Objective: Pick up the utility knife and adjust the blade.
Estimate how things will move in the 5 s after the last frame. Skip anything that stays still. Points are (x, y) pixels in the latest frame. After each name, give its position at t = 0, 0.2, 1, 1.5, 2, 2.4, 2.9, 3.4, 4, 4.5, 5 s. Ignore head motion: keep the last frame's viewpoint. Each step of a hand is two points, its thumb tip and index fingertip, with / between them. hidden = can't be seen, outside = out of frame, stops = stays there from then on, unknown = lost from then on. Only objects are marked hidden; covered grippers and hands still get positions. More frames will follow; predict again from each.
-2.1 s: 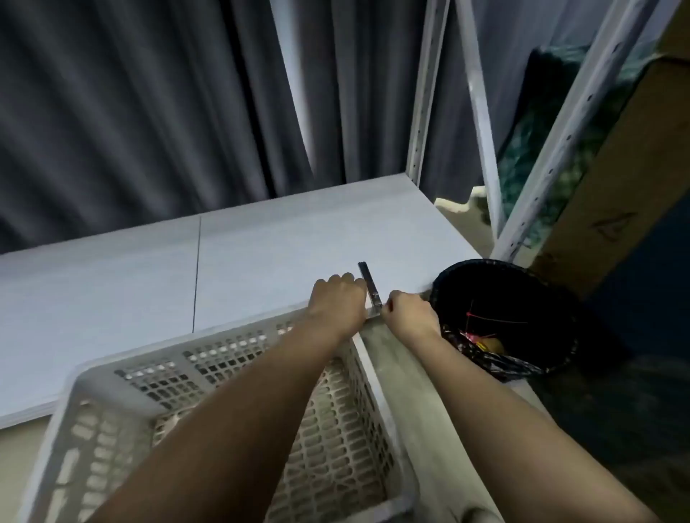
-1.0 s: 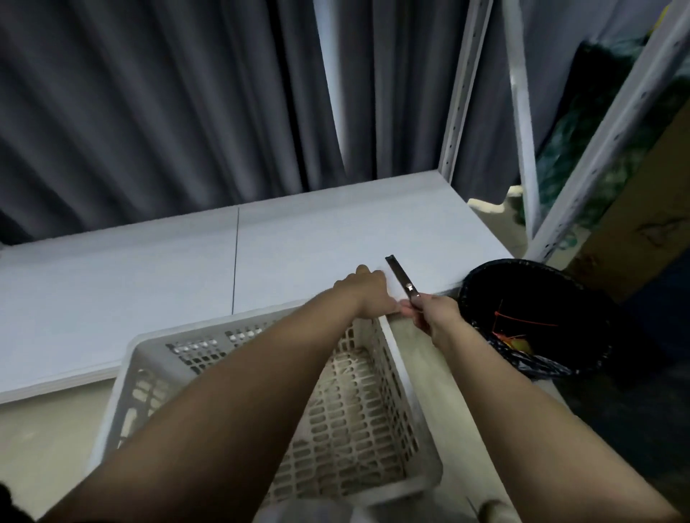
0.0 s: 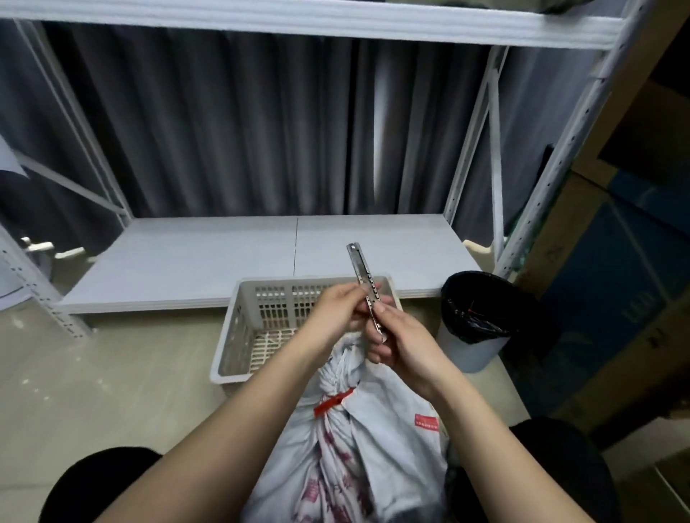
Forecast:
metal utility knife: (369, 293) (362, 316) (363, 342) (367, 336) (373, 338) (369, 341) (368, 340) (379, 347) (360, 361) (360, 360) (367, 349)
left hand: (366, 284)/(384, 287) (355, 297)/(387, 299) (361, 326)/(376, 361) (381, 360)/(385, 338) (382, 383)/(361, 293) (378, 383)/(353, 308) (377, 378)/(360, 318) (389, 404)/(376, 326) (351, 341)/(375, 346) (357, 352)/(372, 363) (391, 403)/(355, 307)
right hand: (371, 301)/(354, 306) (366, 319)/(347, 330) (358, 368)/(351, 394) (372, 350)/(358, 379) (371, 358)/(362, 385) (372, 359)/(359, 377) (367, 353)/(339, 376) (367, 354)/(353, 363) (365, 365)/(348, 392) (370, 373)/(353, 404) (371, 355)/(354, 380)

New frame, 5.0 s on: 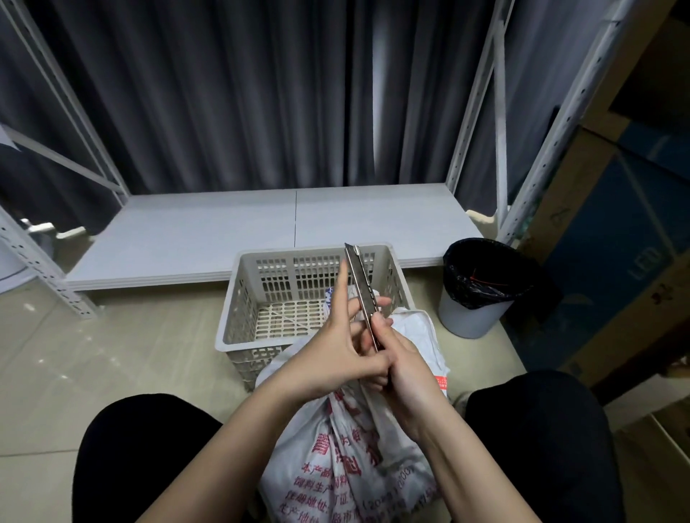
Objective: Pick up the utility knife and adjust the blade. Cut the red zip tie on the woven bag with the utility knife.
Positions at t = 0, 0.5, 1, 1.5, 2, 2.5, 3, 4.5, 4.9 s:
metal utility knife: (368, 304) (368, 307) (363, 296) (375, 296) (369, 296) (368, 296) (380, 293) (403, 307) (362, 318)
white woven bag with red print: (347, 434) (347, 434) (347, 434) (347, 434) (347, 434) (347, 434) (347, 434) (354, 417) (321, 418)
left hand: (393, 355)/(354, 264) (388, 345)/(349, 255) (378, 332)/(355, 269) (379, 344)/(373, 274) (373, 330)/(362, 276) (371, 316)/(361, 312) (375, 322)/(374, 310) (349, 305)/(344, 292) (343, 314)/(281, 271)
right hand: (371, 310)/(355, 333) (370, 313)/(347, 318) (365, 302)/(336, 324) (374, 307)/(355, 310) (368, 306)/(347, 317) (367, 301)/(333, 321) (382, 294)/(345, 317) (362, 355)/(388, 321) (316, 349)/(353, 339)

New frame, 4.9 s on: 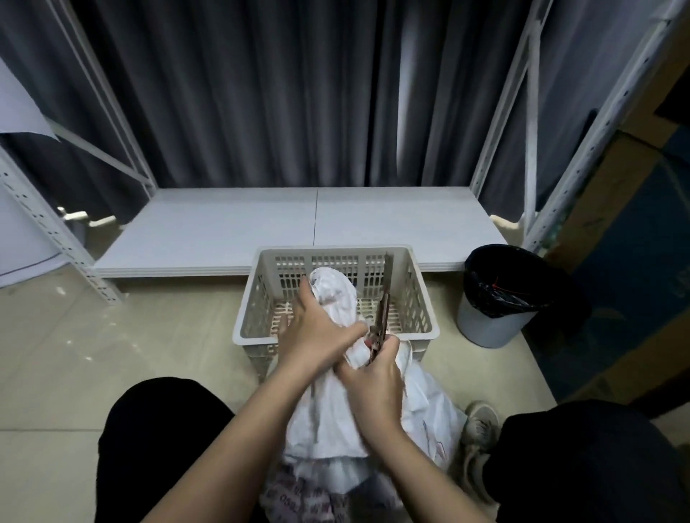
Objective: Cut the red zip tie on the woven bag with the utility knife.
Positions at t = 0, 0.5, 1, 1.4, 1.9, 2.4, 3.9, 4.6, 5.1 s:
metal utility knife: (382, 320) (352, 334) (368, 330) (360, 349) (342, 367) (352, 378) (353, 368) (355, 376) (349, 376)
white woven bag with red print: (340, 421) (338, 416) (328, 402) (332, 405) (334, 411) (334, 412) (335, 409) (332, 410) (328, 412)
left hand: (363, 315)/(302, 268) (328, 294)/(336, 309) (321, 293)/(336, 309) (323, 290)/(337, 305) (325, 292)/(337, 306) (324, 293)/(337, 305) (326, 293)/(338, 304) (327, 287)/(337, 296) (321, 293)/(342, 310)
right hand: (333, 349)/(372, 341) (309, 366)/(341, 348) (359, 346)/(353, 348) (347, 356)/(333, 356) (344, 377)/(332, 367) (353, 394)/(345, 376) (357, 381)/(353, 395) (356, 368)/(355, 399) (348, 362)/(350, 400)

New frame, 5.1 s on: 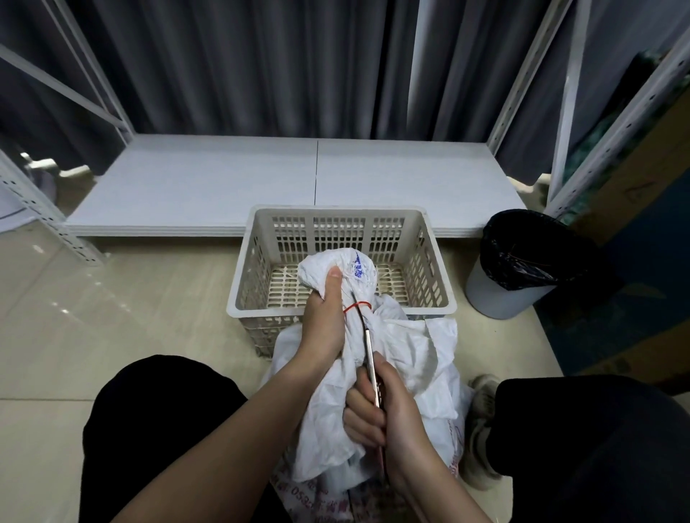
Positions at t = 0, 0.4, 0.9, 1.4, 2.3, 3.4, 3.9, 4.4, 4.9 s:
metal utility knife: (372, 370) (376, 372) (376, 369) (370, 365) (370, 366) (409, 354) (418, 305) (430, 311) (436, 307)
white woven bag with red print: (345, 410) (342, 409) (342, 404) (343, 404) (341, 400) (348, 380) (358, 387) (373, 399) (369, 405)
red zip tie: (356, 305) (356, 305) (356, 305) (356, 305) (356, 305) (356, 305) (356, 305) (351, 322) (346, 338)
left hand: (334, 267)/(357, 287) (333, 265)/(355, 298) (338, 259)/(354, 304) (335, 268)/(356, 290) (328, 262)/(351, 285) (302, 250)/(317, 281) (334, 252)/(349, 275) (384, 302)/(346, 280) (359, 317)/(349, 316)
right hand: (369, 353)/(374, 400) (372, 347)/(379, 394) (376, 348)/(380, 396) (369, 350)/(370, 395) (366, 347)/(371, 396) (408, 333)/(413, 382) (419, 267)/(411, 321) (429, 285)/(419, 329) (431, 283)/(426, 321)

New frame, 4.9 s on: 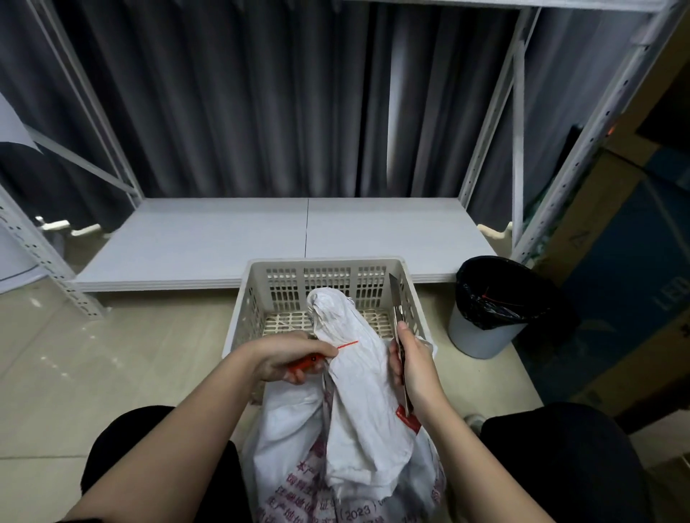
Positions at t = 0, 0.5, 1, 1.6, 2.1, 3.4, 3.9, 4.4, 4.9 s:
metal utility knife: (401, 343) (408, 338) (471, 332) (492, 349) (470, 271) (442, 217) (464, 205) (440, 204) (420, 227)
white woven bag with red print: (347, 431) (347, 431) (366, 421) (385, 403) (382, 359) (367, 317) (367, 320) (358, 327) (354, 335)
red zip tie: (313, 359) (276, 311) (362, 270) (472, 292) (444, 205) (393, 146) (390, 139) (363, 160) (361, 165)
left hand: (338, 355)/(329, 354) (281, 288)/(275, 320) (351, 275)/(358, 282) (446, 314)/(455, 322) (417, 233)/(427, 232) (390, 189)/(387, 197) (397, 199)/(377, 200) (365, 232)/(357, 224) (365, 229)/(346, 220)
right hand: (397, 322)/(393, 355) (408, 318)/(395, 346) (456, 333)/(458, 348) (459, 337)/(461, 332) (452, 260)/(442, 244) (413, 210)/(425, 220) (427, 218)/(454, 213) (419, 216)/(436, 219) (408, 230)/(425, 231)

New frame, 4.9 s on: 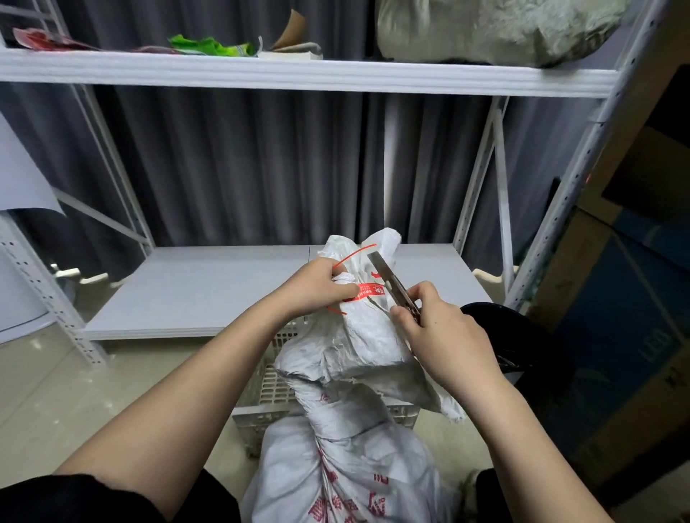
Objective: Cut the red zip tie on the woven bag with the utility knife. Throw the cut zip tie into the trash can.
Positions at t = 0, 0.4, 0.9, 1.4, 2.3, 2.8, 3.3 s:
metal utility knife: (401, 295) (392, 307) (383, 304) (378, 308) (432, 271) (435, 278) (494, 304)
white woven bag with red print: (345, 394) (343, 397) (341, 397) (340, 399) (345, 398) (347, 406) (364, 430)
red zip tie: (343, 262) (344, 262) (348, 262) (349, 266) (339, 246) (339, 246) (431, 278)
left hand: (355, 292)/(338, 287) (354, 289)/(337, 289) (350, 286)/(342, 291) (357, 285)/(347, 289) (358, 267)/(352, 272) (347, 243)/(360, 264) (430, 282)/(432, 312)
right hand: (391, 299)/(407, 297) (385, 307)/(401, 303) (378, 304)/(394, 300) (379, 307)/(390, 302) (400, 286)/(421, 275) (415, 282)/(423, 283) (478, 298)/(490, 303)

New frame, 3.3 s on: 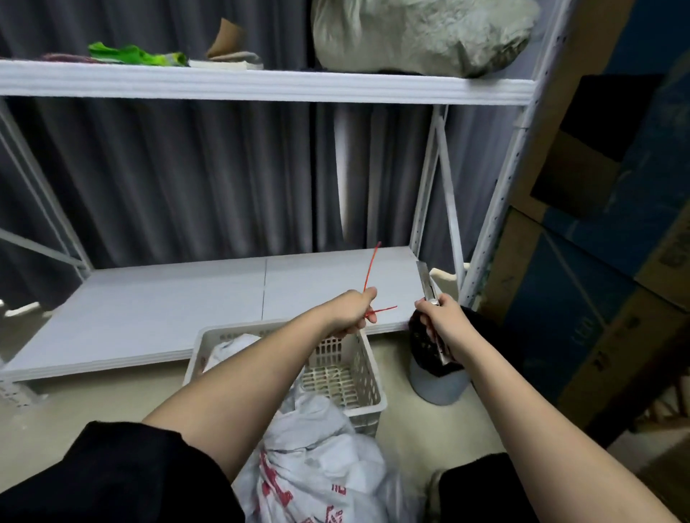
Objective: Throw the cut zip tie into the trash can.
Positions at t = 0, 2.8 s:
metal utility knife: (433, 307) (451, 441)
red zip tie: (367, 287) (452, 336)
left hand: (370, 290)/(372, 321) (422, 395)/(425, 396)
right hand: (419, 302)/(429, 306) (437, 413)/(437, 416)

